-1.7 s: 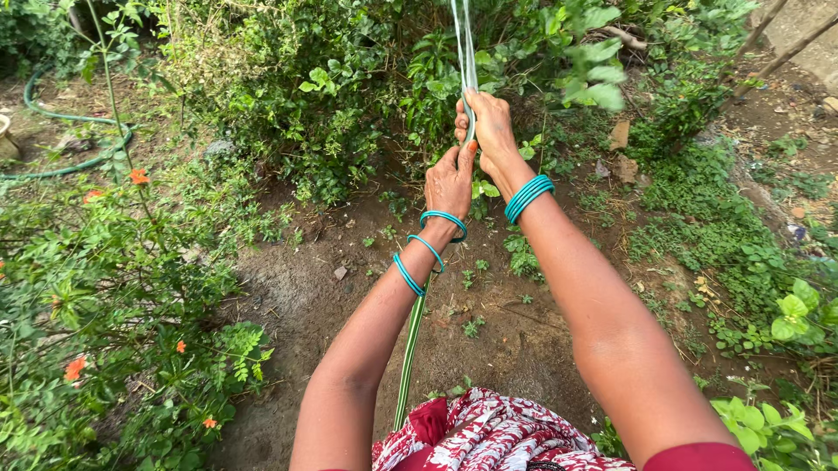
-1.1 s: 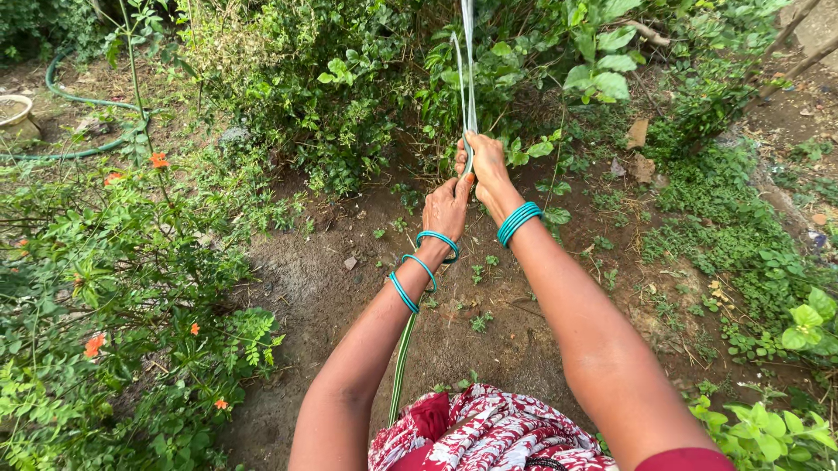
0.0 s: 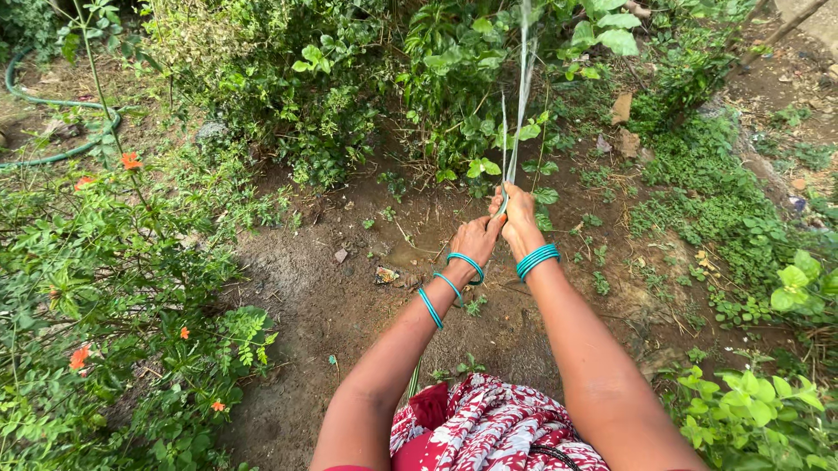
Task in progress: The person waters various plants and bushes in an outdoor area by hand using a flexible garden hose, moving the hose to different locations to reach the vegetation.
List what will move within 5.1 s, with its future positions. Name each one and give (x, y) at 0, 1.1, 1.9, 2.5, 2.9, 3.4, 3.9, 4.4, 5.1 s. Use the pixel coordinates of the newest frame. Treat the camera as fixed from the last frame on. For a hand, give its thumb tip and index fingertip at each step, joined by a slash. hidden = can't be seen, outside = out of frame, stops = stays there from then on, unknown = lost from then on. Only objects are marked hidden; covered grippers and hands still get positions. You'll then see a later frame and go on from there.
green garden hose: (503, 203) (476, 225) (463, 206) (456, 211) (477, 217) (495, 219) (503, 207) (520, 220) (625, 369)
left hand: (502, 215)/(493, 229) (478, 237)/(472, 250) (466, 222)/(460, 230) (457, 224)/(453, 243) (477, 231)/(472, 250) (494, 233)/(488, 245) (501, 225)/(494, 236) (513, 238)/(505, 236) (610, 379)/(595, 376)
right hand: (507, 182)/(499, 190) (476, 205)/(471, 212) (464, 187)/(459, 195) (457, 191)/(452, 201) (481, 199)/(474, 207) (499, 199)/(492, 208) (511, 186)/(503, 196) (531, 200)/(522, 208) (646, 358)/(632, 357)

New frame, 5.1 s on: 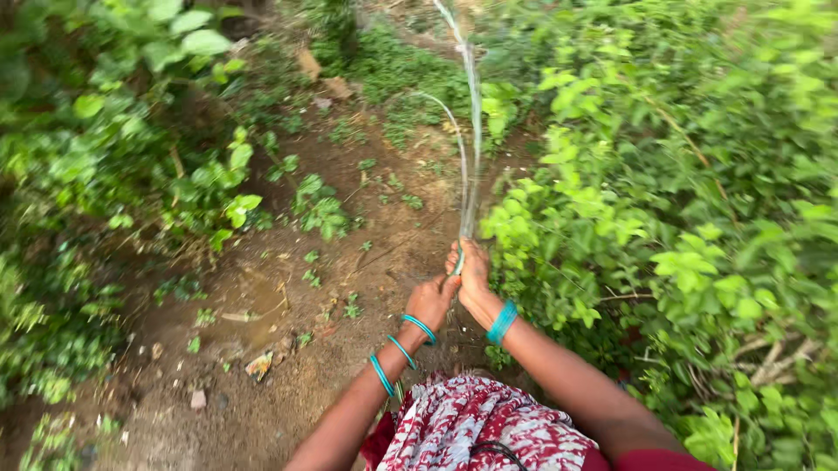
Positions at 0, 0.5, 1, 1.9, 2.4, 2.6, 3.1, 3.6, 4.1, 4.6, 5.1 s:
green garden hose: (460, 259) (528, 298) (558, 315) (570, 323) (489, 302) (469, 295) (461, 287) (467, 289) (460, 286) (468, 280) (470, 276)
left hand: (457, 278)/(450, 283) (528, 315)/(514, 322) (567, 335)/(546, 338) (578, 347)/(559, 352) (482, 318)/(475, 329) (458, 310)/(455, 324) (452, 302)/(449, 319) (462, 302)/(459, 321) (454, 300)/(452, 321) (461, 292)/(459, 314) (462, 289)/(460, 312)
right hand: (464, 238)/(457, 247) (533, 280)/(524, 287) (558, 291)/(551, 299) (569, 297)/(562, 303) (498, 280)/(488, 284) (479, 275)/(472, 279) (472, 269)/(466, 275) (477, 270)/(470, 275) (471, 269)/(465, 273) (475, 262)/(468, 268) (480, 260)/(474, 262)

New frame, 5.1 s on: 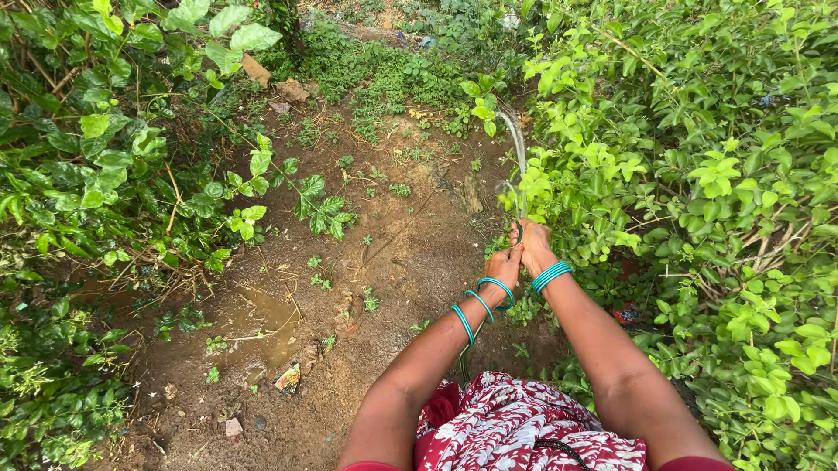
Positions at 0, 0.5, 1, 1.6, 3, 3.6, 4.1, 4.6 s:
green garden hose: (519, 233) (526, 237) (519, 230) (517, 232) (514, 238) (517, 239) (515, 239) (521, 254)
left hand: (520, 244)/(519, 267) (527, 249)/(525, 270) (521, 240)/(520, 263) (520, 242)/(520, 267) (516, 248)/(517, 269) (520, 250)/(519, 273) (516, 249)/(517, 272) (524, 265)/(520, 285)
right hand: (522, 218)/(517, 221) (529, 221)/(525, 226) (519, 212)/(517, 217) (520, 214)/(517, 218) (515, 220)/(511, 226) (518, 224)/(516, 228) (518, 223)/(514, 227) (525, 238)/(522, 242)

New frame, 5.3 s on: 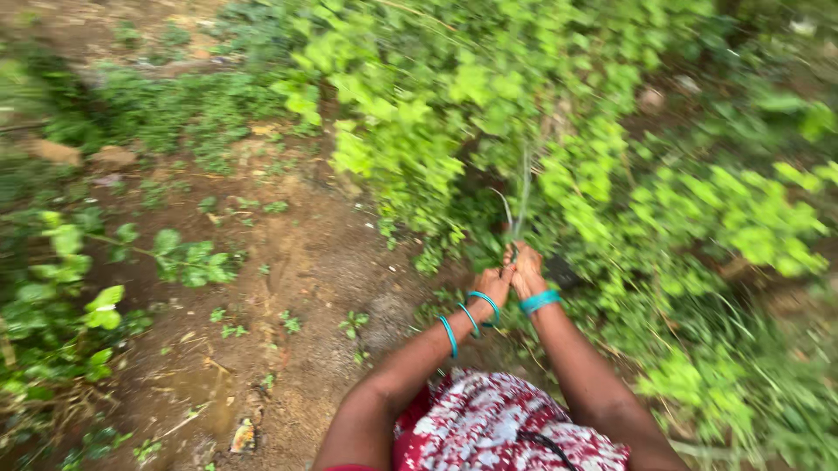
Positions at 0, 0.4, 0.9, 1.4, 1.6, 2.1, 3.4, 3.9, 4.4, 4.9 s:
green garden hose: (513, 254) (560, 312) (601, 355) (601, 383) (613, 394) (619, 408) (659, 436) outside (708, 469) (686, 450)
left hand: (514, 264)/(507, 277) (565, 321)/(548, 327) (607, 368)/(585, 369) (606, 394)/(586, 400) (616, 403)/(596, 416) (624, 419)/(603, 424) (661, 452)/outside outside outside (694, 463)/outside
right hand: (515, 235)/(511, 237) (566, 295)/(562, 297) (613, 341)/(604, 341) (616, 370)/(606, 363) (620, 372)/(615, 369) (630, 391)/(619, 385) (669, 419)/(656, 419) (696, 450)/(686, 456) (709, 444)/(696, 447) (685, 425)/(677, 427)

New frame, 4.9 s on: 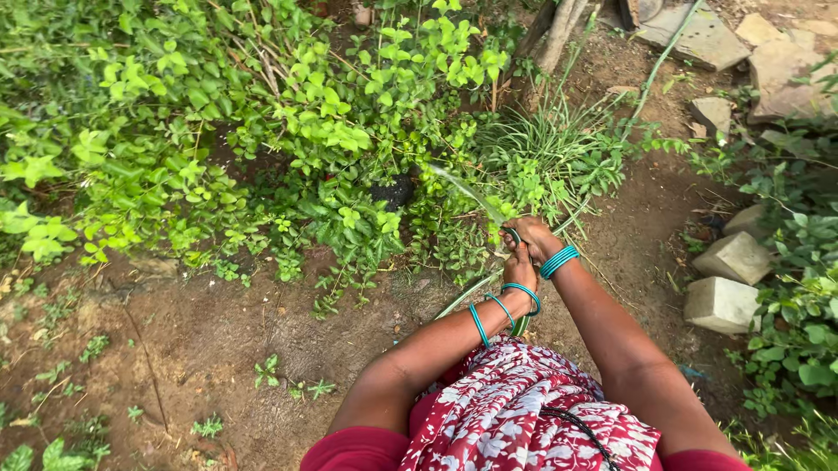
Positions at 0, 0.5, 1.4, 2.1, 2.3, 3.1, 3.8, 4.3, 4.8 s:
green garden hose: (515, 238) (529, 235) (531, 211) (522, 235) (512, 238) (502, 246) (538, 267) (648, 341) (693, 330)
left hand: (520, 242)/(534, 267) (532, 241)/(540, 269) (530, 220)/(531, 239) (525, 244)/(528, 268) (516, 246)/(521, 272) (508, 251)/(519, 278) (538, 275)/(538, 300) (638, 343)/(621, 349) (686, 334)/(665, 339)
right hand: (507, 223)/(504, 229) (527, 221)/(522, 221) (534, 194)/(529, 197) (528, 222)/(517, 222) (508, 226)/(501, 232) (496, 227)/(490, 231) (540, 248)/(535, 253) (670, 337)/(659, 333) (710, 324)/(701, 321)

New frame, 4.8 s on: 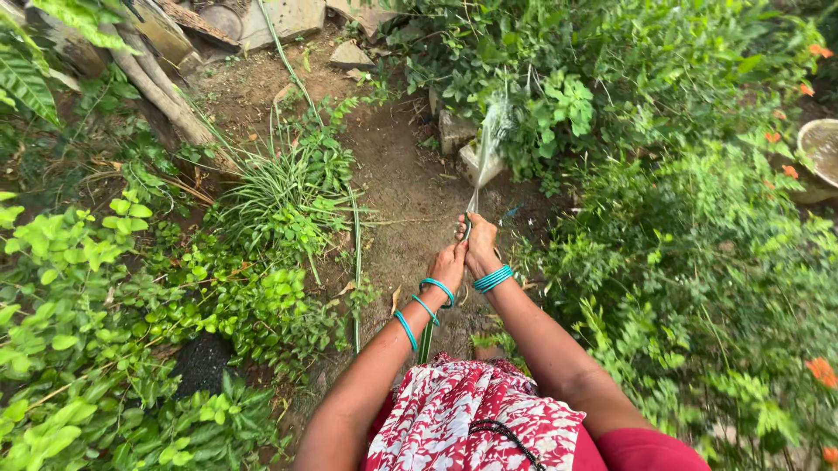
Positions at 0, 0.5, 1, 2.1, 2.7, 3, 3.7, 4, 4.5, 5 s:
green garden hose: (466, 229) (462, 152) (460, 105) (330, 98) (323, 93) (318, 94) (292, 84) (299, 82) (302, 83) (302, 75)
left hand: (464, 240)/(462, 252) (462, 160)/(455, 173) (457, 108)/(449, 112) (340, 94)/(344, 108) (332, 90)/(339, 109) (322, 85)/(329, 103) (299, 82)/(307, 95) (304, 78)/(315, 92) (308, 79)/(316, 94) (311, 73)/(319, 87)
right hand: (470, 212)/(464, 216) (467, 138)/(458, 143) (463, 93)/(459, 98) (321, 93)/(322, 101) (311, 87)/(312, 93) (302, 90)/(304, 97) (276, 81)/(281, 88) (285, 81)/(289, 86) (286, 79)/(291, 87) (288, 69)/(293, 75)

